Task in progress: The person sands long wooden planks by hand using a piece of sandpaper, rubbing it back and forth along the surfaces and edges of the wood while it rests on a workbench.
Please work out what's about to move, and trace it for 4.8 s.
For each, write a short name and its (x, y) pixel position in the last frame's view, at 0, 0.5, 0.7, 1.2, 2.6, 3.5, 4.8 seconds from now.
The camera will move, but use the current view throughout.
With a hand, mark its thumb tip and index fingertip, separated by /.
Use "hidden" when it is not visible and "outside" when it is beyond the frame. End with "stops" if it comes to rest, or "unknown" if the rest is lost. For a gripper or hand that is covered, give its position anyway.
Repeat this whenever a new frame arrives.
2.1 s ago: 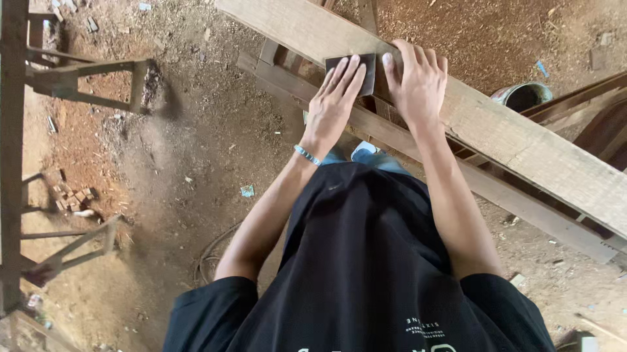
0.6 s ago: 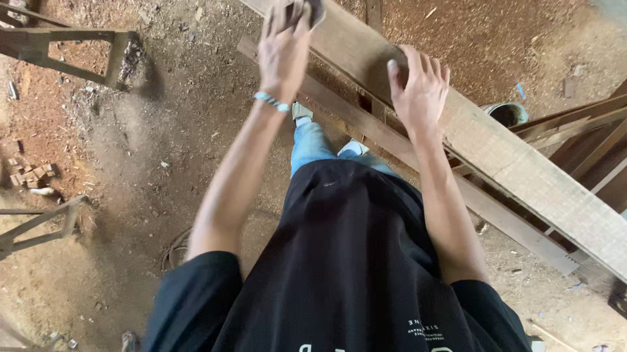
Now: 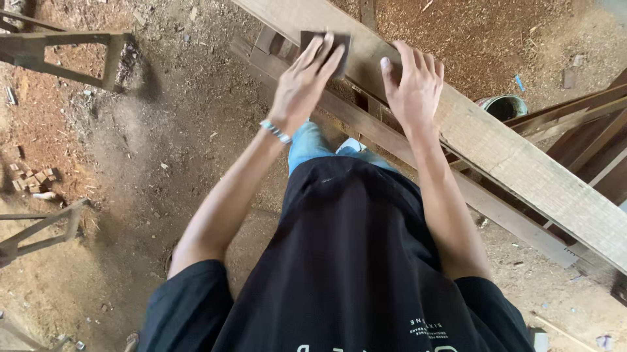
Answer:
dark square piece of sandpaper: (325, 53) (300, 26) (298, 38) (266, 15) outside outside (279, 3)
left hand: (320, 57)/(328, 35) (321, 40)/(306, 15) (299, 50)/(310, 27) (285, 37)/(278, 5) (277, 3)/outside (279, 4)/outside (277, 23)/outside
right hand: (386, 57)/(399, 42) (386, 58)/(398, 44) (386, 57)/(398, 42) (383, 58)/(395, 44) (415, 62)/(416, 65) (414, 63)/(420, 63) (412, 62)/(414, 64)

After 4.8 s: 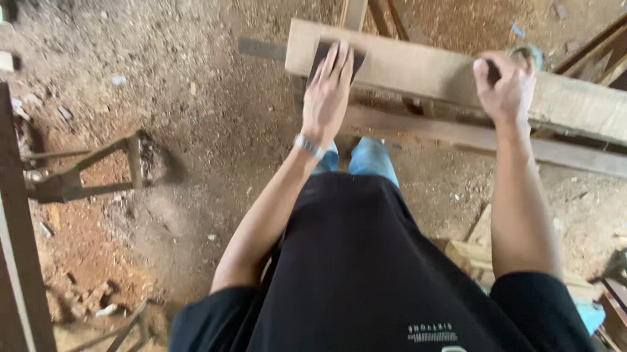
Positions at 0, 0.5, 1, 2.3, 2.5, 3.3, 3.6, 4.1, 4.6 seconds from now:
dark square piece of sandpaper: (337, 64) (325, 76) (320, 73) (322, 73) (330, 56) (349, 74) (345, 57) (356, 56) (357, 80)
left hand: (339, 82)/(346, 51) (327, 86)/(332, 58) (324, 84)/(327, 53) (324, 86)/(328, 55) (338, 73)/(333, 46) (356, 88)/(354, 59) (354, 74)/(353, 42) (361, 68)/(359, 37) (364, 82)/(358, 56)
right hand: (482, 66)/(481, 67) (483, 65)/(480, 65) (489, 61)/(483, 63) (488, 67)/(483, 69) (485, 65)/(480, 66) (488, 54)/(482, 56) (487, 55)/(481, 56) (490, 57)/(484, 58) (488, 61)/(486, 57)

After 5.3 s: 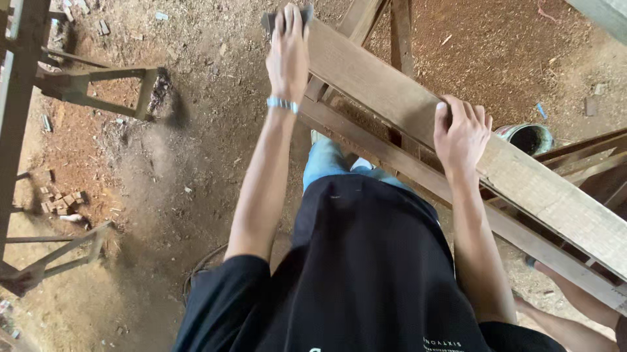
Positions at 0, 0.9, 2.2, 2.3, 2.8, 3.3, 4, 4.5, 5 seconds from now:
dark square piece of sandpaper: (291, 19) (285, 17) (308, 55) (303, 40) (303, 33) (316, 38) (330, 67) (327, 64) (314, 72)
left hand: (308, 33)/(294, 11) (303, 35)/(294, 18) (316, 62)/(311, 39) (316, 47)/(310, 28) (319, 45)/(310, 24) (329, 53)/(322, 28) (332, 74)/(331, 45) (331, 70)/(331, 46) (309, 68)/(313, 54)
right hand: (442, 103)/(445, 99) (442, 97)/(445, 95) (446, 101)/(449, 95) (446, 101)/(449, 95) (446, 98)/(449, 94) (443, 103)/(450, 96) (437, 105)/(451, 91) (434, 105)/(446, 91) (448, 100)/(458, 93)

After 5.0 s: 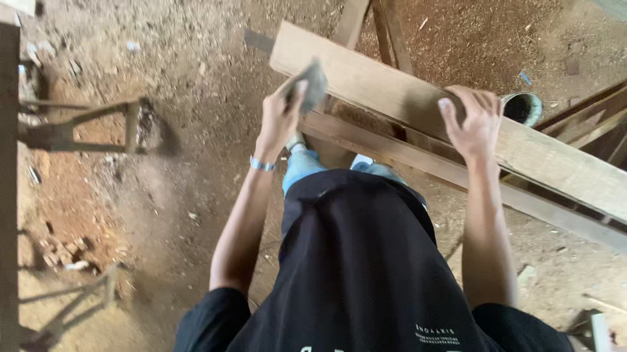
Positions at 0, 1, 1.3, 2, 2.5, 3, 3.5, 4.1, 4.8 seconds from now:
dark square piece of sandpaper: (309, 88) (260, 89) (260, 96) (290, 115) (389, 87) (426, 86) (378, 86) (365, 58) (344, 57)
left hand: (303, 85)/(305, 71) (242, 72)/(258, 83) (249, 82)/(268, 90) (274, 120)/(281, 110) (333, 83)/(336, 52) (303, 77)/(292, 49) (238, 52)/(221, 33) (310, 78)/(289, 33) (330, 86)/(309, 18)
right hand: (442, 96)/(450, 87) (308, 89)/(313, 94) (277, 89)/(282, 103) (337, 83)/(332, 93) (387, 84)/(392, 92) (428, 82)/(430, 86) (374, 106)/(372, 86) (341, 81)/(358, 51) (325, 57)/(334, 31)

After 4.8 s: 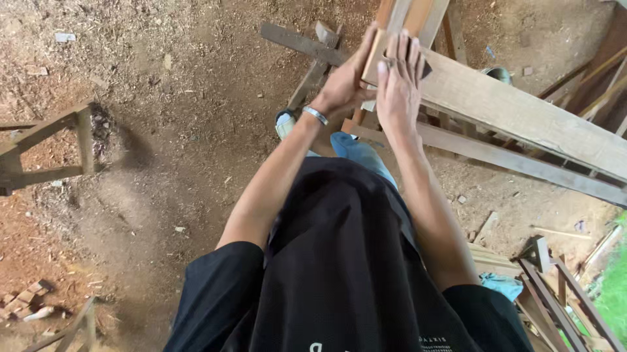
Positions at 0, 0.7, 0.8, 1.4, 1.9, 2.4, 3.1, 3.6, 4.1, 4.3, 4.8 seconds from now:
dark square piece of sandpaper: (407, 66) (405, 76) (401, 81) (406, 73) (422, 49) (423, 44) (401, 72) (404, 71) (414, 85) (423, 55) (438, 66)
left hand: (380, 94)/(367, 22) (385, 99)/(378, 56) (379, 96)/(378, 54) (391, 96)/(390, 46) (388, 79)/(383, 67) (381, 73)/(375, 67) (371, 71)/(370, 48) (368, 69)/(371, 29) (377, 91)/(368, 24) (378, 86)/(369, 32) (377, 90)/(367, 20)
right hand: (383, 66)/(394, 37) (381, 77)/(392, 47) (376, 82)/(386, 51) (389, 67)/(403, 36) (390, 51)/(405, 19) (387, 52)/(407, 17) (372, 73)/(388, 39) (377, 75)/(393, 43) (386, 87)/(403, 58) (396, 52)/(415, 26) (410, 59)/(436, 32)

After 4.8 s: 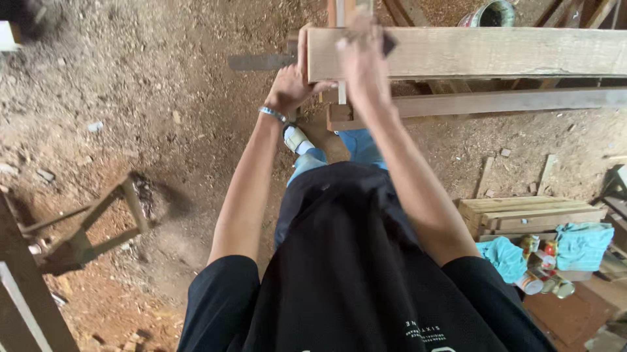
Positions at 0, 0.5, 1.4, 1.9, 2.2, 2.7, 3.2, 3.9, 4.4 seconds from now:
dark square piece of sandpaper: (371, 41) (426, 41) (458, 45) (444, 54) (409, 39) (422, 30) (383, 41) (425, 39) (399, 47)
left hand: (334, 85)/(295, 31) (340, 88)/(302, 31) (345, 13)/(333, 17) (355, 11)/(345, 14) (360, 13)/(350, 17) (364, 11)/(351, 13) (351, 7)/(342, 10) outside/(323, 1) (333, 2)/(325, 8)
right hand: (343, 47)/(352, 14) (397, 42)/(415, 8) (431, 37)/(448, 8) (424, 51)/(435, 25) (395, 37)/(409, 12) (411, 29)/(423, 13) (383, 46)/(384, 17) (411, 50)/(405, 28) (380, 63)/(387, 31)

